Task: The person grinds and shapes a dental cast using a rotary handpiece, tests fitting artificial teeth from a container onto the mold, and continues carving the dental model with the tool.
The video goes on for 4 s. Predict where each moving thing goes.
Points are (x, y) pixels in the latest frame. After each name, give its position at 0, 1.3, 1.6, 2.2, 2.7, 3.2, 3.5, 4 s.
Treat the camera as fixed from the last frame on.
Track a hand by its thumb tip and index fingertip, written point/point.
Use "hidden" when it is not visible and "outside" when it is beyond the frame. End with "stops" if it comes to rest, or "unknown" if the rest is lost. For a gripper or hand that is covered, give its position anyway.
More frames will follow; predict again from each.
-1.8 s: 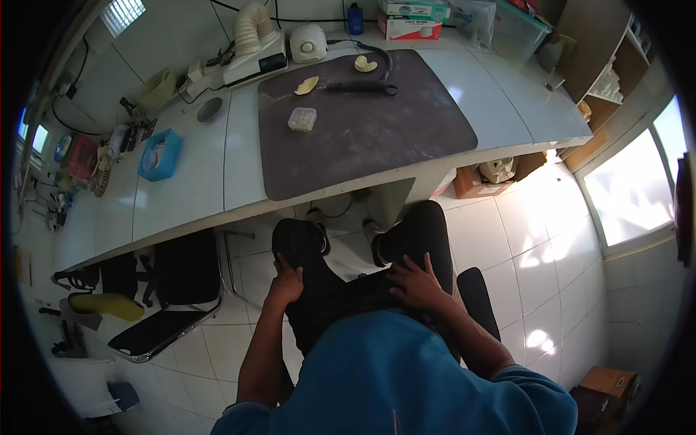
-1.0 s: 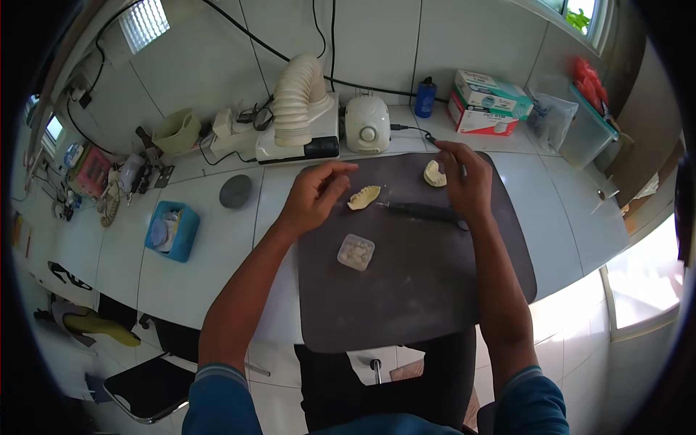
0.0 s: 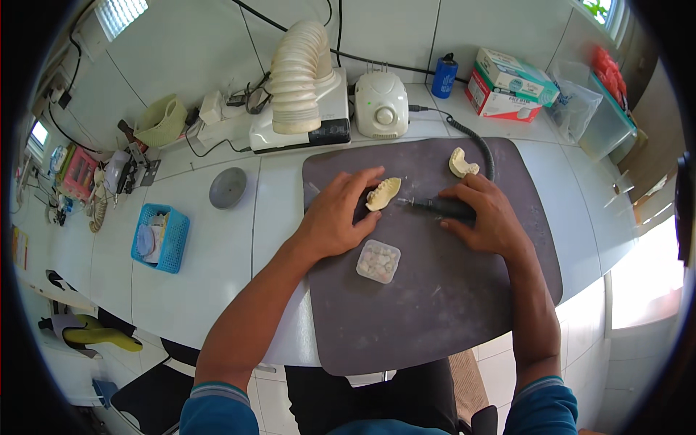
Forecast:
black rotary handpiece: (444, 207) (446, 208) (443, 202) (427, 206) stops
left hand: (375, 217)/(381, 170) (371, 228)/(400, 178) (376, 230)/(392, 176) (380, 231)/(388, 178) stops
right hand: (446, 224)/(446, 197) (446, 226)/(448, 203) (447, 220)/(449, 198) (424, 218)/(421, 198) stops

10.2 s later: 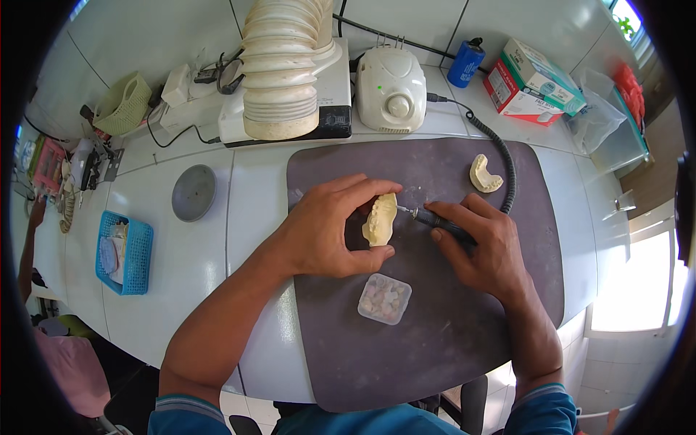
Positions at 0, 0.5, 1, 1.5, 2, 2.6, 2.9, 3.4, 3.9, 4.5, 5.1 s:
yellow dental cast with broad base: (380, 220) (380, 220) (380, 220) (380, 197) (384, 205) (385, 216) (385, 219) (385, 222) (385, 214) (396, 189) (402, 203)
black rotary handpiece: (443, 224) (442, 226) (439, 232) (458, 208) (452, 215) (449, 223) (448, 224) (446, 227) (455, 206) (455, 194) (466, 212)
left hand: (381, 256)/(397, 191) (382, 255)/(396, 190) (381, 255)/(395, 192) (389, 234)/(397, 161) (392, 244)/(398, 168) (389, 254)/(400, 183) (388, 257)/(401, 186) (389, 260)/(404, 189) (386, 250)/(405, 180) (394, 227)/(412, 159) (399, 240)/(416, 171)
right hand: (437, 236)/(432, 209) (437, 239)/(430, 213) (436, 242)/(429, 217) (454, 212)/(452, 195) (444, 221)/(443, 202) (444, 233)/(443, 212) (442, 235)/(439, 213) (442, 237)/(439, 215) (450, 210)/(453, 198) (453, 195)/(456, 194) (454, 214)/(464, 210)

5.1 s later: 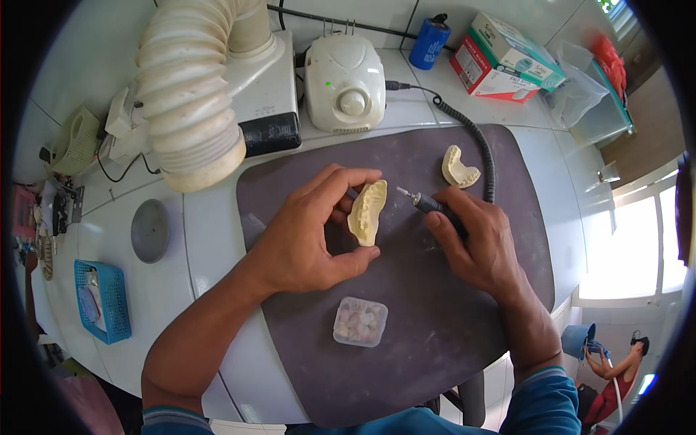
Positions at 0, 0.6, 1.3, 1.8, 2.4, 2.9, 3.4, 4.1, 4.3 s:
left hand: (369, 253)/(380, 175) (376, 260)/(381, 178) (365, 261)/(382, 182) (362, 264)/(382, 186) (363, 259)/(382, 184) (360, 258)/(386, 184) (351, 261)/(384, 186) stops
right hand: (428, 216)/(439, 208) (421, 222)/(433, 211) (419, 228)/(431, 212) stops

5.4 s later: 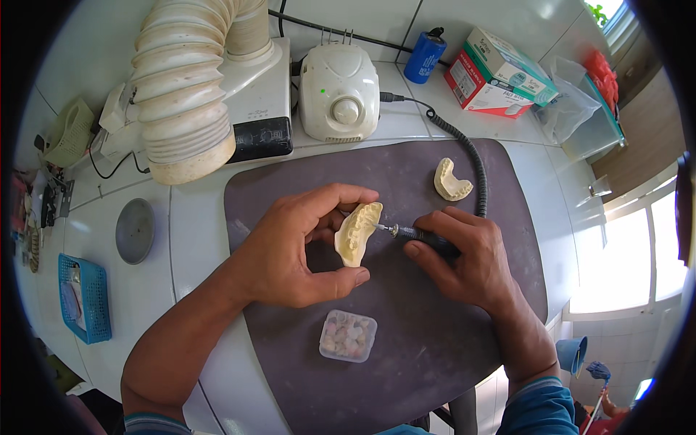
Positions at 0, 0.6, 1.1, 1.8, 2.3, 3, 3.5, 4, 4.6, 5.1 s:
left hand: (360, 283)/(375, 199) (363, 286)/(374, 199) (365, 288)/(369, 200) (363, 286)/(370, 199) (362, 285)/(370, 198) (356, 282)/(373, 202) (352, 278)/(374, 203) stops

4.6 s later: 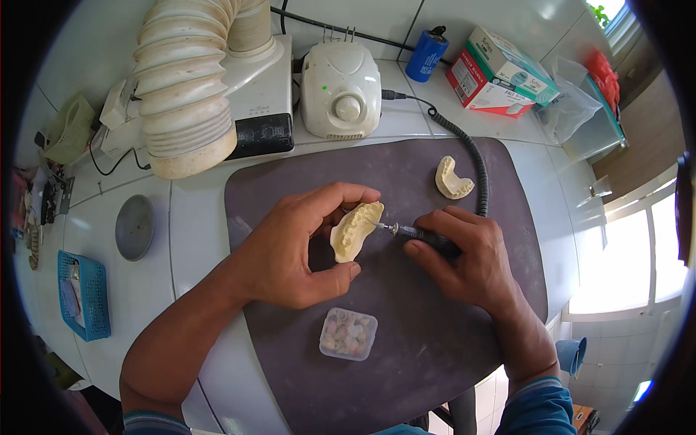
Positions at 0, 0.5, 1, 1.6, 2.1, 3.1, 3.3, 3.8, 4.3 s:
left hand: (348, 271)/(375, 200) (350, 274)/(377, 199) (350, 274)/(377, 199) (352, 273)/(376, 197) (350, 274)/(376, 198) (364, 284)/(371, 199) stops

